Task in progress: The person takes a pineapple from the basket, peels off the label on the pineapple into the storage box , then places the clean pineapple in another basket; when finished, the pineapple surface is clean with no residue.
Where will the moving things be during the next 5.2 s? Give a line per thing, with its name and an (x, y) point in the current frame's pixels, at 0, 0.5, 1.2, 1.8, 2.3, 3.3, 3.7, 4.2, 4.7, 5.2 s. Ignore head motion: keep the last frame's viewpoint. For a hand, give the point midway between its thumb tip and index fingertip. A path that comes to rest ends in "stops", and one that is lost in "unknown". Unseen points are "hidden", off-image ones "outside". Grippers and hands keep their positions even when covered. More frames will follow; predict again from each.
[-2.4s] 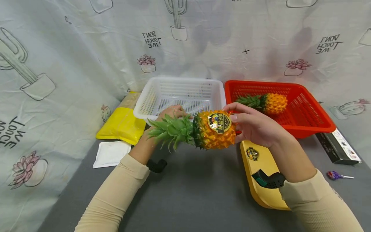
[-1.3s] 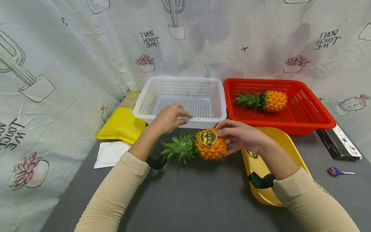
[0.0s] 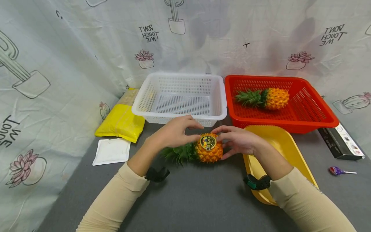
round black and yellow label: (208, 142) (208, 142) (208, 142) (210, 147) (208, 147) (208, 145) (210, 145) (217, 136) (236, 142) (255, 145)
left hand: (200, 134) (202, 145) (204, 146) stops
right hand: (212, 137) (213, 138) (212, 134) (210, 146) (209, 145) (211, 146) (210, 143) (219, 134) (237, 138) (254, 138)

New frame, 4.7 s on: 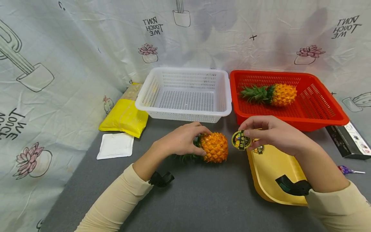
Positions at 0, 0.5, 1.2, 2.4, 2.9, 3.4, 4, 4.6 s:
round black and yellow label: (241, 140) (261, 143) (275, 148) (271, 150) stops
right hand: (241, 135) (259, 135) (272, 144) (255, 139) (235, 139) (218, 145) (212, 145) (210, 146)

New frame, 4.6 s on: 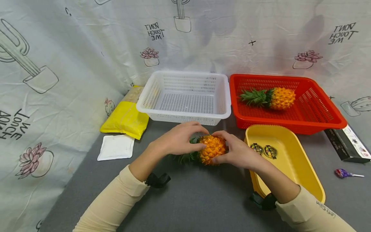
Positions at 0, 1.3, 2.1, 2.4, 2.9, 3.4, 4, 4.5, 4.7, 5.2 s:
pineapple: (206, 150) (220, 157) (254, 124) (264, 115) (279, 106) (289, 99) (280, 103) (276, 106) (278, 110) (278, 111)
left hand: (206, 141) (195, 118) stops
right hand: (210, 148) (231, 153) (272, 121) (283, 113) (299, 103) (311, 95) (293, 100) (289, 104) (292, 107) (292, 109)

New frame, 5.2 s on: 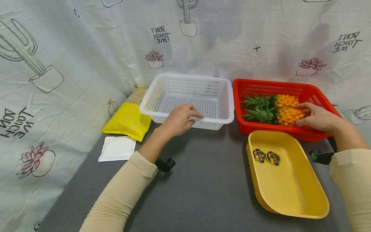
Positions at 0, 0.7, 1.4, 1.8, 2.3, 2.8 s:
right hand: (295, 115) (297, 116) (291, 114) (289, 112) (276, 117) (259, 124)

